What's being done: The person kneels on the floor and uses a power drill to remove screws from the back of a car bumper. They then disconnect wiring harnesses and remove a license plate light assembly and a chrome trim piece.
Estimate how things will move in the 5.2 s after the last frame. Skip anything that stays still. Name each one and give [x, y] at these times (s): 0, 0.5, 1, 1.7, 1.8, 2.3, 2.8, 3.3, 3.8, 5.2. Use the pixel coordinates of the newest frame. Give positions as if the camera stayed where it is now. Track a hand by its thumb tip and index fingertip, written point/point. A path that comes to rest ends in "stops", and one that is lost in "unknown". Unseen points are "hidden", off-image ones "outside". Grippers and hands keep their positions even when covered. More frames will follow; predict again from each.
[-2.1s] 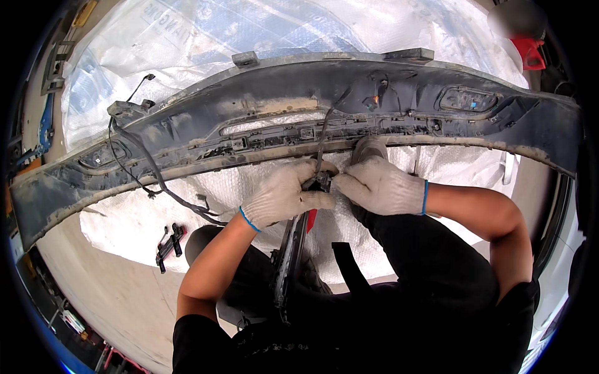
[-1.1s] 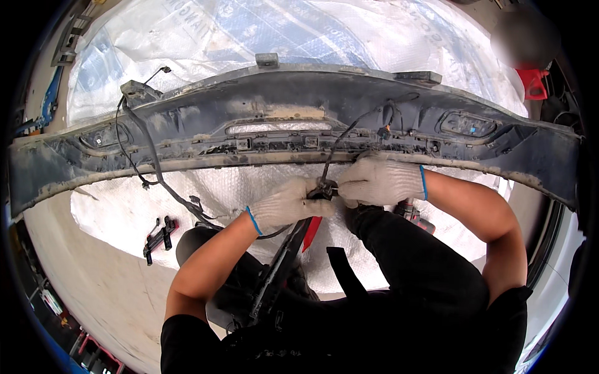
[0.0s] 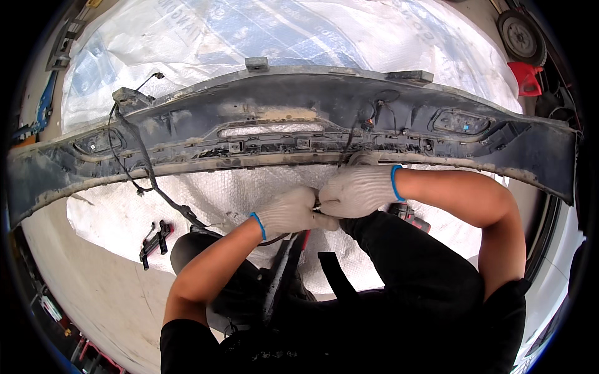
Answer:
long black light assembly with blue sticker: [285, 262] [279, 243] [277, 195] [279, 196] [282, 196] [266, 196] stops
black wiring harness: [316, 204] [312, 179] [269, 175] [182, 177] [160, 190] [197, 237] [201, 195] [203, 167] [198, 170] [151, 209]
small thin screwdriver: [318, 207] [330, 164] [314, 182] [331, 177] [334, 176] [347, 172] [329, 178] [313, 183] [300, 187] [228, 159]
left hand: [326, 222]/[315, 205] [321, 205]/[317, 181] [296, 165]/[300, 160] [246, 160]/[248, 135] [240, 165]/[241, 135] [290, 263]/[293, 233] [253, 197]/[252, 190] [216, 179]/[204, 170] [210, 167]/[206, 157] [197, 204]/[199, 202]
right hand: [330, 202]/[340, 199] [329, 179]/[337, 158] [318, 196]/[320, 181] [315, 198]/[312, 191] [317, 203]/[312, 196] [359, 176]/[357, 167] [409, 222]/[415, 228] [408, 209]/[407, 211] [304, 193]/[303, 181] [231, 169]/[240, 164]

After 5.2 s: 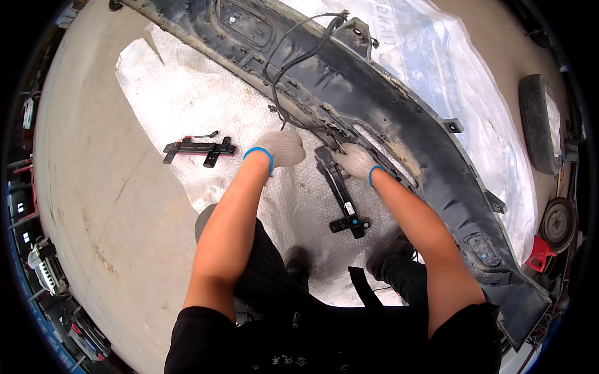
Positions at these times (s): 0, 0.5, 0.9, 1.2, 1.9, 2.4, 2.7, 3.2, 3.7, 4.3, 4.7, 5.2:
long black light assembly with blue sticker: [340, 190] [327, 170] [335, 179] [333, 185] [341, 200] [325, 183] [334, 186] [338, 191] [340, 191] [342, 194] [344, 200] [346, 192]
black wiring harness: [314, 128] [354, 102] [354, 102] [381, 137] [399, 157] [412, 158] [415, 157] [418, 154] [501, 97] [512, 10] [478, 44] [483, 80]
small thin screwdriver: [339, 146] [374, 128] [376, 151] [378, 162] [385, 179] hidden hidden hidden hidden hidden hidden hidden
left hand: [298, 157]/[293, 156] [338, 125]/[339, 124] [358, 128]/[349, 126] [361, 138]/[358, 136] [366, 133]/[362, 143] [343, 122]/[346, 128] [359, 133]/[361, 138] [362, 134]/[365, 146] [359, 129]/[369, 147] [357, 135]/[364, 149] [360, 143]/[364, 155] [348, 133]/[357, 141]
right hand: [336, 156]/[341, 157] [357, 139]/[356, 147] [380, 158]/[379, 141] [376, 169]/[382, 160] [393, 189]/[410, 186] [410, 191]/[408, 182] [410, 194]/[405, 182] [411, 197]/[406, 186] [526, 127]/[514, 126] unknown

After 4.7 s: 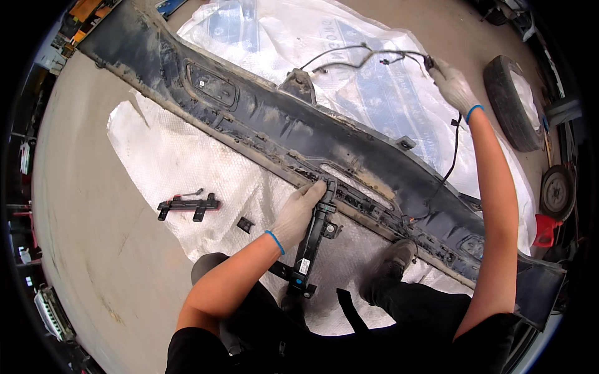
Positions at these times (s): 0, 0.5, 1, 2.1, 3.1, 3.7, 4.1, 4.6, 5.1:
dark car bumper with silver trim: [356, 168] [356, 168] [356, 168] [356, 168] [356, 168] [356, 168] [366, 175] [377, 187] [365, 185]
long black light assembly with blue sticker: [314, 236] [315, 228] [316, 226] [319, 214] [327, 195] [172, 153] [177, 155] stops
black wiring harness: [416, 55] [422, 91] stops
small thin screwdriver: hidden hidden hidden hidden hidden [401, 207] [399, 237] [396, 268] [392, 288]
left hand: [321, 183]/[329, 192] [310, 175]/[321, 181] [313, 172]/[323, 177] [301, 160]/[316, 163] [327, 177]/[328, 173] [187, 150]/[183, 158] [252, 146]/[245, 140] [349, 196]/[355, 189] [351, 194]/[350, 188]
right hand: [432, 68]/[433, 64] [443, 79]/[434, 71] [422, 212]/[436, 222] [465, 134]/[465, 125] [349, 239]/[353, 223] [395, 213]/[397, 207] [421, 256]/[421, 259] [404, 283]/[405, 286] [412, 241]/[417, 241]

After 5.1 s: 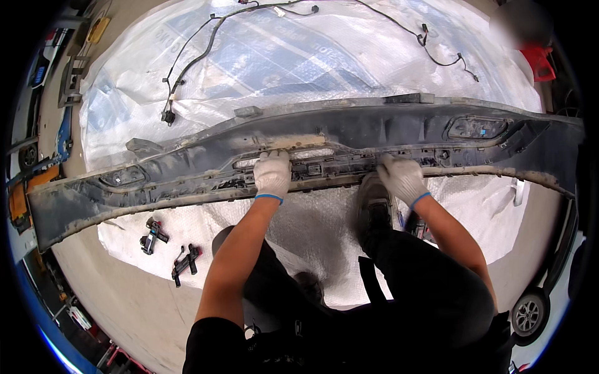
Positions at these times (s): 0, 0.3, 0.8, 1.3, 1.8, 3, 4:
dark car bumper with silver trim: [290, 148] [291, 148] [284, 151] [282, 150] [296, 137] [305, 135] [298, 160]
left hand: [286, 165]/[281, 160] [290, 165]/[275, 171] [289, 168]/[279, 171] [266, 192]/[273, 190] [306, 180]/[304, 173] [320, 186]/[305, 157] [307, 215]/[291, 191]
right hand: [381, 168]/[388, 164] [328, 160]/[332, 157] [328, 158]/[329, 154] [329, 160]/[329, 152] [413, 154]/[416, 155] [412, 171]/[409, 165] [450, 193]/[435, 198]

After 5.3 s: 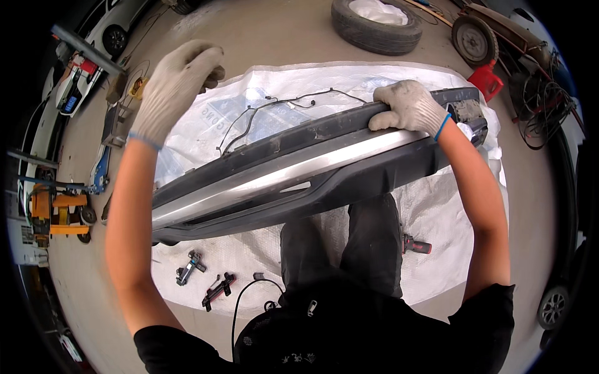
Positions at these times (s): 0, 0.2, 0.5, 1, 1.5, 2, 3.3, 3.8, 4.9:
dark car bumper with silver trim: [295, 178] [282, 173] [276, 164] [268, 144] [255, 130] [255, 127] [273, 123] [273, 124] [263, 158]
left hand: [216, 47]/[216, 60] [230, 195]/[249, 190] [247, 174]/[260, 173] [261, 147]/[264, 144] [271, 116]/[279, 116] [310, 109]/[294, 116] [253, 100]/[270, 105] [254, 111]/[270, 110] [226, 174]/[212, 144]
right hand: [369, 125]/[386, 105] [358, 116]/[368, 95] [365, 103]/[379, 87] [393, 82]/[401, 69] [314, 83]/[328, 62] [313, 73]/[334, 66] outside outside [308, 92]/[335, 90]

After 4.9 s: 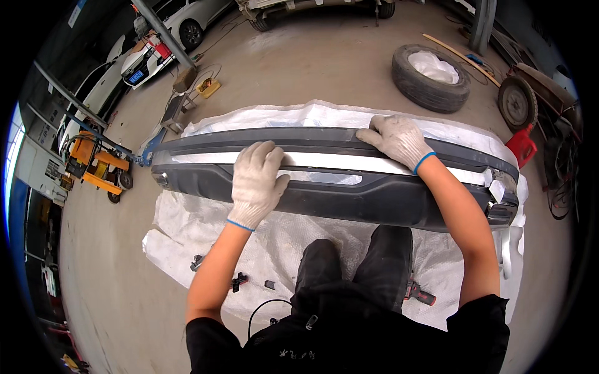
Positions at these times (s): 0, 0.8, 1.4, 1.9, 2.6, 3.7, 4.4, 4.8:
dark car bumper with silver trim: [314, 174] [311, 173] [311, 168] [295, 165] [291, 158] [375, 164] [382, 196] [390, 207]
left hand: [282, 177]/[280, 150] [304, 161]/[299, 160] [305, 159]/[301, 154] [226, 167]/[225, 163] [329, 159]/[336, 121] [313, 163]/[339, 125] [297, 193]/[316, 157] [286, 196]/[309, 159]
right hand: [359, 132]/[380, 136] [348, 168]/[353, 160] [358, 158]/[359, 157] [364, 153]/[366, 147] [362, 154]/[364, 145] [477, 163]/[485, 155] [490, 215]/[504, 192] [494, 212]/[497, 202]

